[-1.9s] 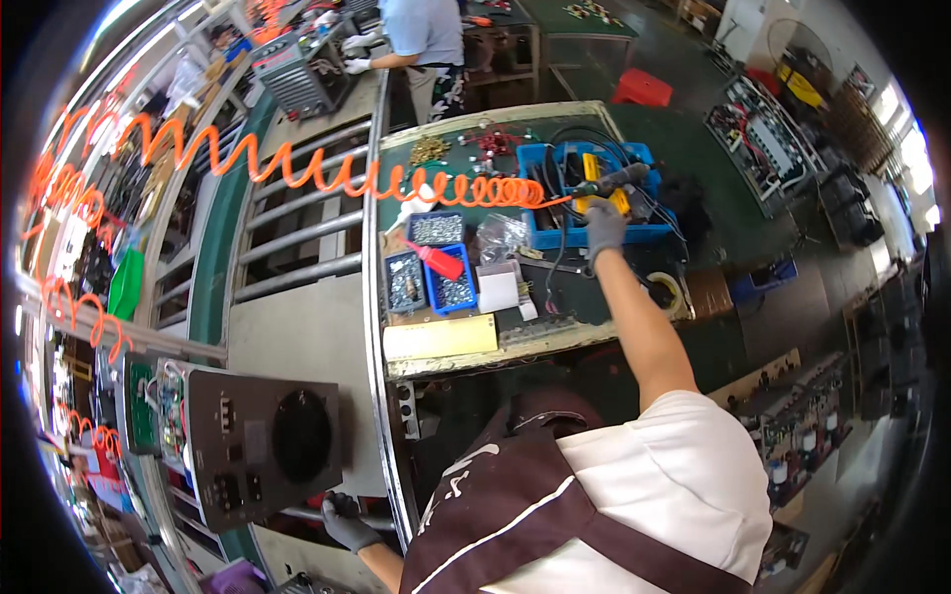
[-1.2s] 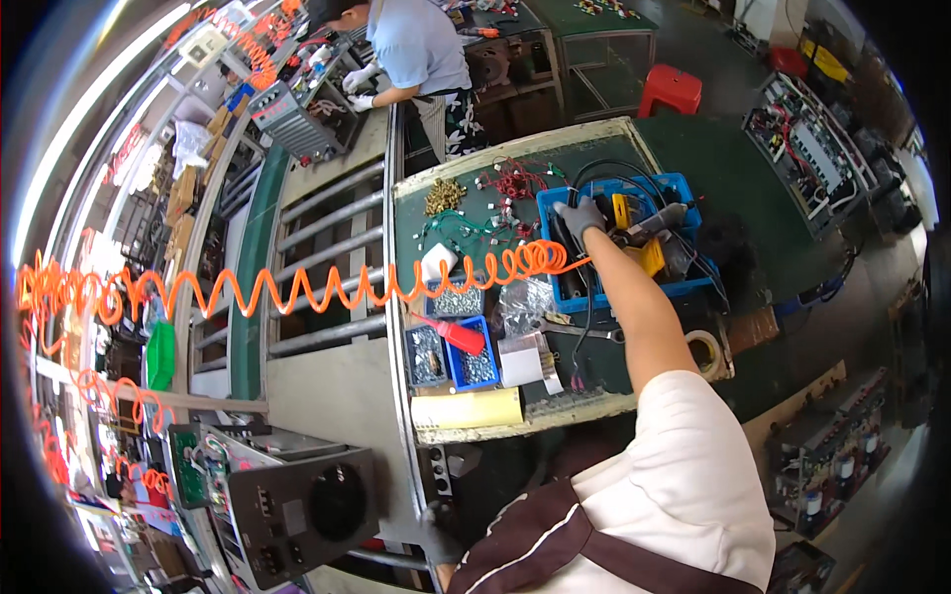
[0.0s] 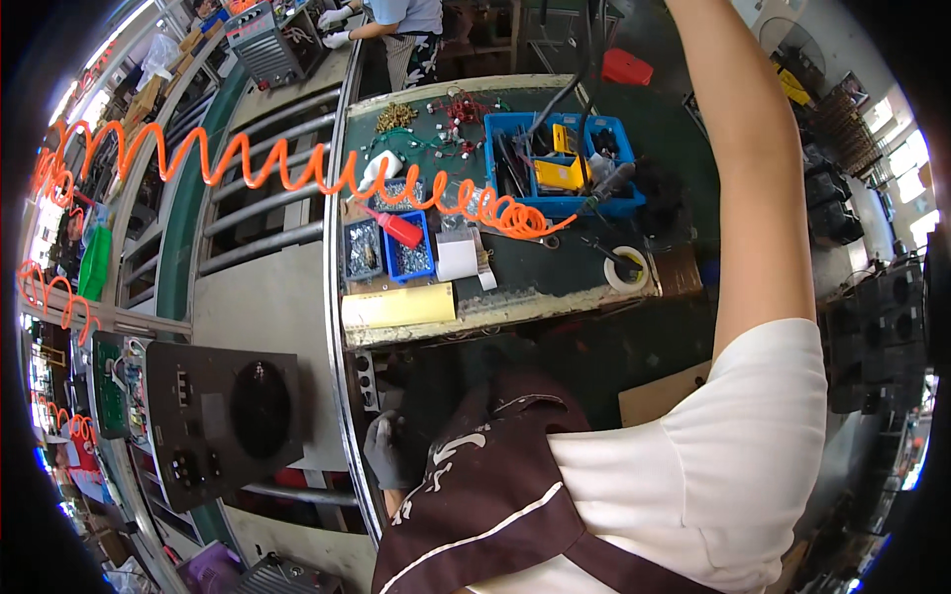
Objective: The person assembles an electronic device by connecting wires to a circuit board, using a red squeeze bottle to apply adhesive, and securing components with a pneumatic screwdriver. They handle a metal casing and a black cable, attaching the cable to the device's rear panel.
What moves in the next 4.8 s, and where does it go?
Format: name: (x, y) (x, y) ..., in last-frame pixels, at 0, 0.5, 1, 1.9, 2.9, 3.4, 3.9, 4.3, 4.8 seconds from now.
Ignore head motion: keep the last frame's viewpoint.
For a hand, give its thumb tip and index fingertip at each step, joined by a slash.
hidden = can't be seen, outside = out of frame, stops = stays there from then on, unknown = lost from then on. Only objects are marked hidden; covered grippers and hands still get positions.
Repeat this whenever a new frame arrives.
black power cable: (582, 67) (578, 7) hidden (327, 494) (309, 481) (355, 450) (348, 453) (330, 447) (345, 521)
pneumatic screwdriver with orange coiled hose: (609, 184) (609, 184) (609, 184) (609, 184) (609, 184) (601, 194) (611, 197) (538, 302) (373, 449)
left hand: (390, 425)/(396, 419) (390, 419)/(400, 410) (360, 454)/(369, 440) (439, 530)/(450, 522) (255, 421)/(255, 413) (315, 416)/(306, 400) (324, 424)/(324, 407) (339, 411)/(350, 407) (324, 434)/(335, 430)

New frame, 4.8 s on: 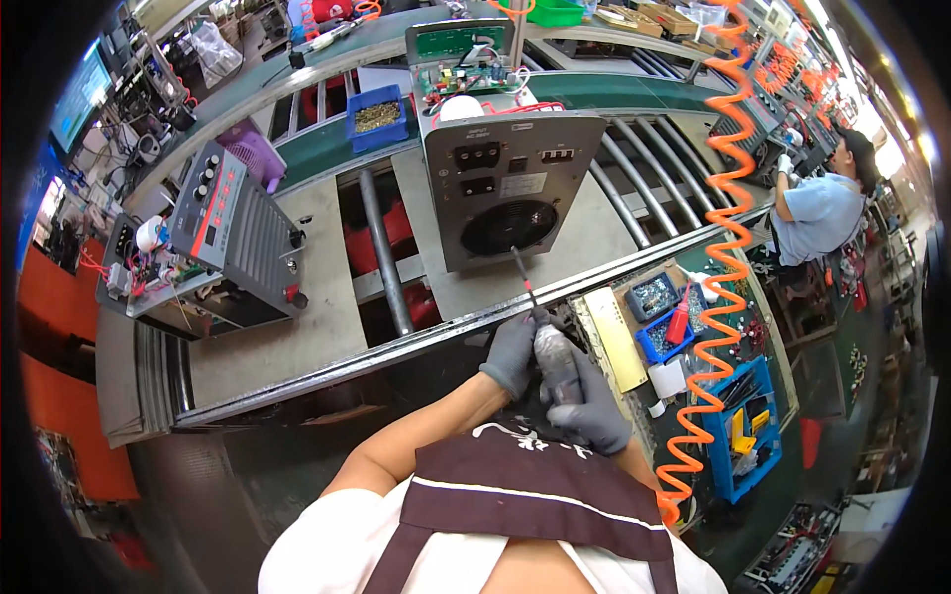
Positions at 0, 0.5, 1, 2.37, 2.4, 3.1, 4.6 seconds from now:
black power cable: (532, 371) (560, 399) (497, 282) (505, 273) (505, 275) (502, 283) (489, 290)
pneumatic screwdriver with orange coiled hose: (557, 368) (570, 296) (533, 258) (540, 268) (539, 269) (531, 249) (507, 258)
left hand: (543, 314)/(551, 324) (568, 335)/(572, 345) (483, 191)/(500, 195) (485, 164)/(501, 173) (484, 165)/(500, 174) (482, 165)/(498, 172) (464, 173)/(491, 181)
right hand: (562, 412)/(556, 344) (603, 321)/(569, 305) (575, 307)/(543, 286) (559, 318)/(537, 303) (558, 319)/(538, 303) (542, 288)/(520, 274) (526, 290)/(505, 281)

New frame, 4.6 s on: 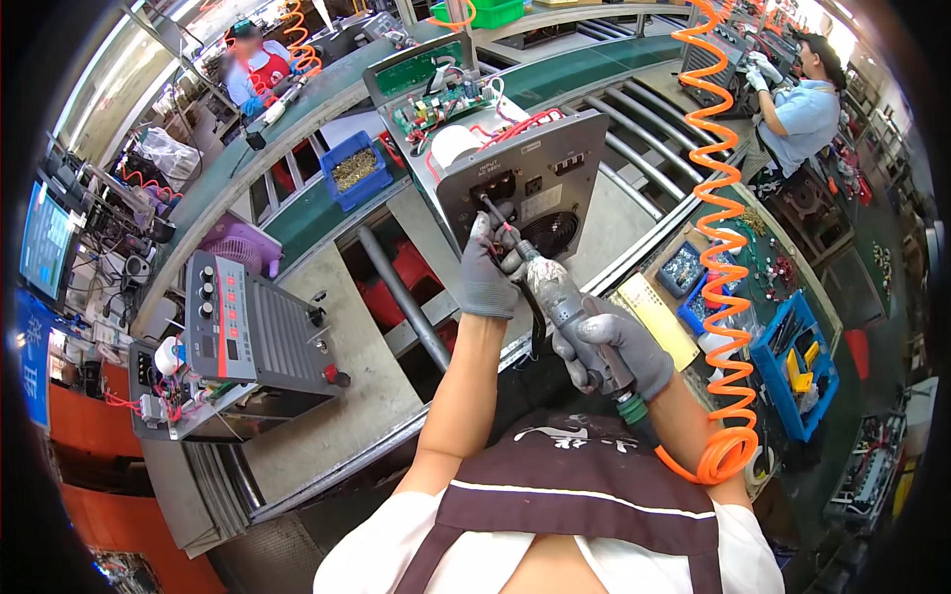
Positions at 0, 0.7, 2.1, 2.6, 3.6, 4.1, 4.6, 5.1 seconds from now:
black power cable: (536, 324) (566, 354) (562, 300) (561, 310) (562, 328) (573, 336) (575, 330) (567, 327)
pneumatic screwdriver with orange coiled hose: (575, 319) (630, 362) (596, 312) (592, 307) (619, 356) (626, 367) (612, 361) (616, 351)
left hand: (475, 211)/(506, 212) (460, 217)/(546, 226) (487, 205)/(507, 200) (511, 202)/(519, 201) (472, 235)/(482, 230) (513, 237)/(519, 238) (509, 241)/(516, 242) (457, 220)/(498, 219)
right hand: (585, 326)/(556, 318) (655, 380)/(605, 353) (618, 323)/(578, 304) (597, 323)/(574, 292) (644, 377)/(599, 352) (631, 405)/(607, 334) (614, 403)/(604, 327) (636, 384)/(594, 332)

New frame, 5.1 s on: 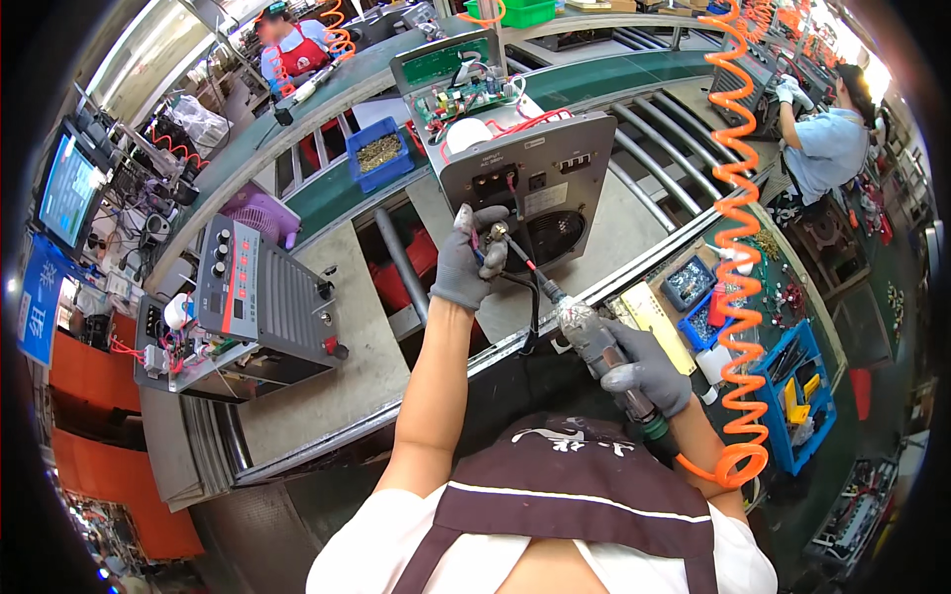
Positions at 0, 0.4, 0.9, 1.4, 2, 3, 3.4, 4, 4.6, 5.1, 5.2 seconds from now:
black power cable: (533, 309) (533, 307) (532, 307) (532, 295) (526, 281) (529, 279) (529, 279) (529, 279) (533, 289) stops
pneumatic screwdriver with orange coiled hose: (599, 349) (597, 347) (595, 344) (580, 319) (573, 314) (569, 309) (579, 357) (583, 363) (585, 347) (580, 327) (579, 324)
left hand: (462, 208)/(501, 211) (461, 204)/(520, 221) (466, 202)/(524, 227) (477, 212)/(493, 209) (486, 207)/(497, 204) (467, 247)/(474, 229) (458, 241)/(478, 236) (469, 224)/(490, 243) (473, 204)/(483, 217) (484, 213)/(490, 214) (484, 214)/(491, 216)
right hand: (612, 383)/(582, 329) (610, 384)/(578, 323) (610, 377)/(576, 322) (588, 339)/(564, 307) (574, 339)/(561, 297) (571, 334)/(557, 292) (591, 379)/(563, 346) (595, 387)/(569, 350) (584, 382)/(578, 316) (592, 364)/(569, 306) (591, 360)/(568, 305)

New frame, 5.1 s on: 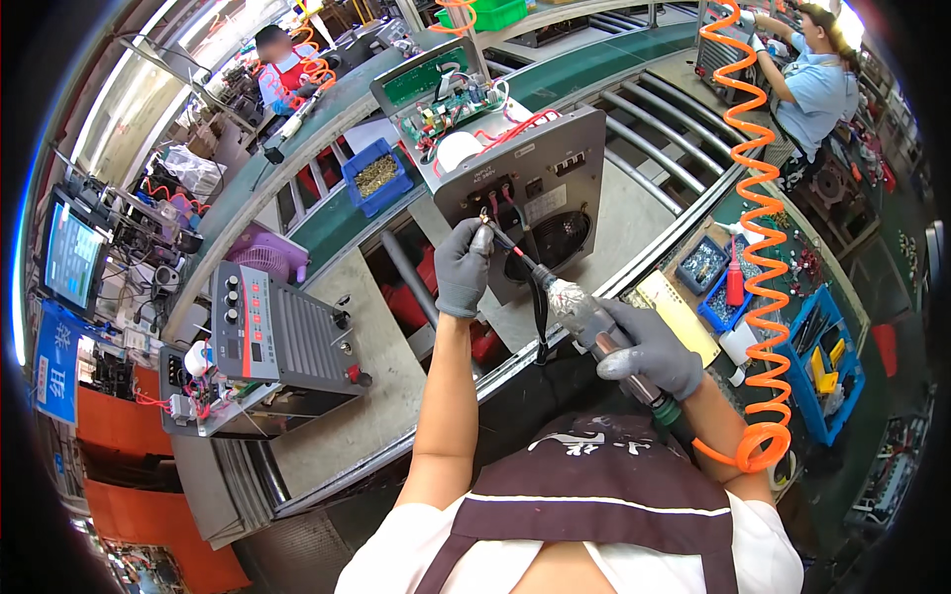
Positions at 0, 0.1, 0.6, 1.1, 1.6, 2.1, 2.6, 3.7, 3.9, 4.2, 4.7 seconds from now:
gray electronic device with open metal casing: (511, 175) (511, 175) (511, 175) (511, 175) (511, 175) (511, 175) (511, 175) (509, 209) (491, 215) (475, 220) (455, 221)
black power cable: (539, 304) (538, 302) (537, 311) (538, 322) (573, 294) (582, 307) (619, 318) stops
pneumatic screwdriver with orange coiled hose: (596, 331) (594, 328) (577, 317) (574, 316) (645, 363) (827, 406) (826, 401) (843, 376) stops
left hand: (485, 227)/(491, 228) (485, 228)/(492, 229) (489, 220)/(487, 229) (505, 220)/(496, 221) (526, 220)/(494, 216) (561, 345)/(558, 351) (507, 366)/(488, 363) (425, 161)/(417, 154) (401, 179)/(398, 172) (377, 200)/(378, 193) (338, 236)/(339, 231)
right hand: (609, 371)/(582, 312) (608, 367)/(580, 312) (576, 347)/(560, 294) (568, 340)/(553, 298) (657, 379)/(639, 338) (837, 381)/(841, 386) (827, 388)/(828, 407) (870, 339)/(869, 332) (869, 336)/(869, 328) (867, 339)/(867, 326) (758, 367)/(761, 355)

